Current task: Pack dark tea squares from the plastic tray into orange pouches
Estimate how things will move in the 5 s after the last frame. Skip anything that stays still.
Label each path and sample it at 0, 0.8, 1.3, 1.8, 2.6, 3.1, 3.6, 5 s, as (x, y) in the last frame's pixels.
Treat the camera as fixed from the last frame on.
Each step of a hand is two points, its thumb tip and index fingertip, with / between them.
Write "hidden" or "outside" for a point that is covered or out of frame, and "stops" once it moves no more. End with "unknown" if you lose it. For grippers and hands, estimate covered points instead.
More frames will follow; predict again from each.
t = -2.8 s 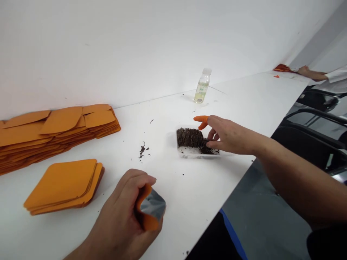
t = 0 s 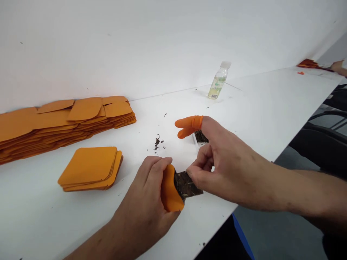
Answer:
orange foil-lined pouch: (171, 189) (153, 172) (84, 142) (24, 113) hidden hidden hidden hidden
orange foil-lined pouch: (88, 165) (88, 165) (88, 165) (88, 165) (80, 164) (141, 155) (135, 151) (136, 158)
dark tea square: (188, 184) (152, 164) hidden hidden hidden hidden hidden hidden
left hand: (168, 195)/(174, 164) (171, 183)/(150, 160) (70, 123)/(55, 123) (50, 103)/(13, 105) (60, 153)/(46, 177) (145, 158)/(148, 172) (140, 160)/(138, 186) (142, 156)/(143, 183)
right hand: (197, 166)/(180, 134) (171, 167)/(158, 135) (158, 172)/(153, 135) (159, 180)/(144, 152) (153, 179)/(144, 152) (158, 147)/(155, 136) (155, 154)/(153, 138) (159, 166)/(154, 141)

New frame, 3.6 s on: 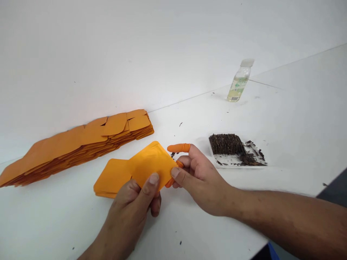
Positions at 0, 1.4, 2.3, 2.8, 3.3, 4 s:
orange foil-lined pouch: (152, 167) (153, 174) (160, 177) (180, 189) (182, 197) (177, 207)
left hand: (157, 176)/(155, 200) (158, 174)/(160, 199) (167, 176)/(175, 209) (164, 172)/(167, 206) (177, 201)/(180, 171) (171, 214)/(177, 192)
right hand: (170, 171)/(168, 153) (175, 183)/(170, 155) (169, 180)/(167, 161) (173, 191)/(171, 156) (186, 211)/(169, 165) (179, 205)/(167, 160)

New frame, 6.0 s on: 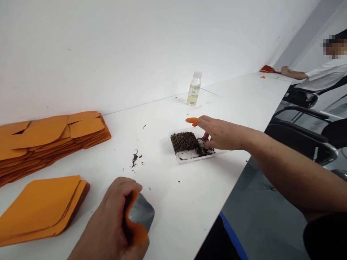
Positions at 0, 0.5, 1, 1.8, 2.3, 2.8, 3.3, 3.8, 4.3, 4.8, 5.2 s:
orange foil-lined pouch: (139, 215) (139, 211) (142, 207) (135, 205) (110, 189) outside outside hidden hidden hidden hidden
orange foil-lined pouch: (37, 206) (37, 206) (37, 206) (37, 206) (37, 206) (37, 206) (37, 206) (44, 208) (37, 192) (116, 172) (106, 177)
dark tea square: (202, 144) (164, 185) (149, 202) (133, 201) hidden hidden hidden hidden hidden hidden hidden
left hand: (131, 218)/(140, 194) (135, 217)/(137, 192) (139, 214)/(139, 192) (153, 217)/(125, 193) (84, 175)/(90, 183) outside outside (50, 227)/(40, 205) (2, 218)/outside unknown
right hand: (208, 141)/(187, 122) (173, 182)/(172, 146) (160, 201)/(151, 158) (156, 200)/(141, 164) (144, 183)/(130, 151) (138, 210)/(113, 192) (135, 218)/(116, 199) (123, 240)/(107, 213) (123, 231)/(111, 212) (127, 178)/(126, 194) (131, 162)/(133, 183)

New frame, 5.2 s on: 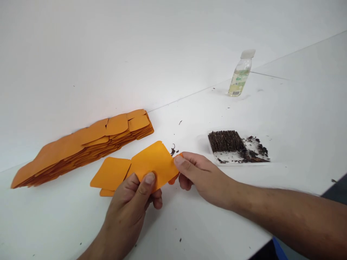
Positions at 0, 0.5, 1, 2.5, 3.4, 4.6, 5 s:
orange foil-lined pouch: (153, 167) (152, 173) (160, 183) (166, 181) (154, 176) (177, 207) (182, 195)
left hand: (156, 172)/(158, 189) (162, 176)/(167, 188) (154, 178)/(160, 189) (167, 184)/(173, 189) (163, 174)/(168, 186) (163, 177)/(163, 209) (176, 202)/(165, 170)
right hand: (171, 157)/(173, 175) (169, 169)/(173, 182) (179, 184)/(166, 160) (181, 175)/(175, 142) (175, 184)/(171, 150) (178, 210)/(167, 169) (189, 210)/(173, 158)

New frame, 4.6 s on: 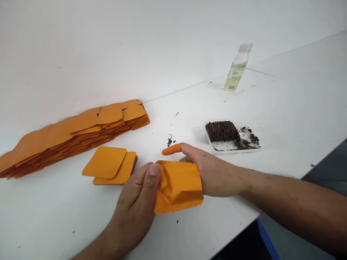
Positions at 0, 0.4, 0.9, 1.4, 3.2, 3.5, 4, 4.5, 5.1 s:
orange foil-lined pouch: (178, 186) (181, 178) (185, 194) (188, 193) (175, 187) (174, 189) (167, 183) (171, 185) (168, 182)
dark tea square: hidden hidden hidden hidden (239, 129) (250, 117) (190, 172) (186, 175) (178, 175)
left hand: (162, 162)/(161, 193) (174, 187)/(163, 157) (174, 196)/(187, 166) (177, 190)/(189, 170) (170, 181)/(170, 168) (171, 185)/(170, 169) (170, 181)/(165, 167) (172, 183)/(171, 167) (173, 183)/(166, 162)
right hand: (176, 194)/(164, 157) (186, 193)/(170, 147) (190, 192)/(169, 158) (181, 194)/(166, 169) (243, 127)/(226, 108) (260, 117)/(253, 83) (195, 182)/(197, 143) (190, 182)/(185, 150) (184, 183)/(179, 161)

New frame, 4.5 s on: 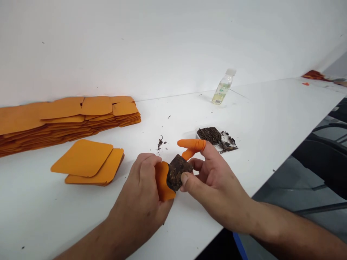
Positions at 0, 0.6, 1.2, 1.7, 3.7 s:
orange foil-lined pouch: (165, 181) (163, 178) (171, 189) (159, 172) (73, 103)
orange foil-lined pouch: (82, 158) (82, 158) (82, 158) (82, 158) (102, 174)
dark tea square: (179, 173) (170, 174) (180, 186) hidden hidden
left hand: (161, 184)/(163, 165) (162, 183)/(159, 160) (162, 195)/(169, 166) (169, 184)/(143, 154) (91, 155)/(81, 179)
right hand: (182, 179)/(180, 149) (177, 180)/(174, 159) (174, 181)/(165, 152) (169, 164)/(165, 145) (162, 178)/(158, 157)

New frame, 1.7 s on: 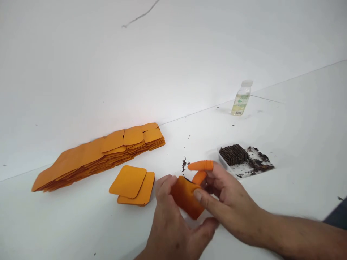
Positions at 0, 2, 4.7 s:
orange foil-lined pouch: (188, 196) (122, 140) (122, 140)
orange foil-lined pouch: (128, 181) (146, 197) (195, 214)
left hand: (199, 209)/(172, 177) (136, 181)/(130, 199) unknown
right hand: (196, 189)/(190, 170) (191, 203)/(185, 180) (198, 215)/(186, 181)

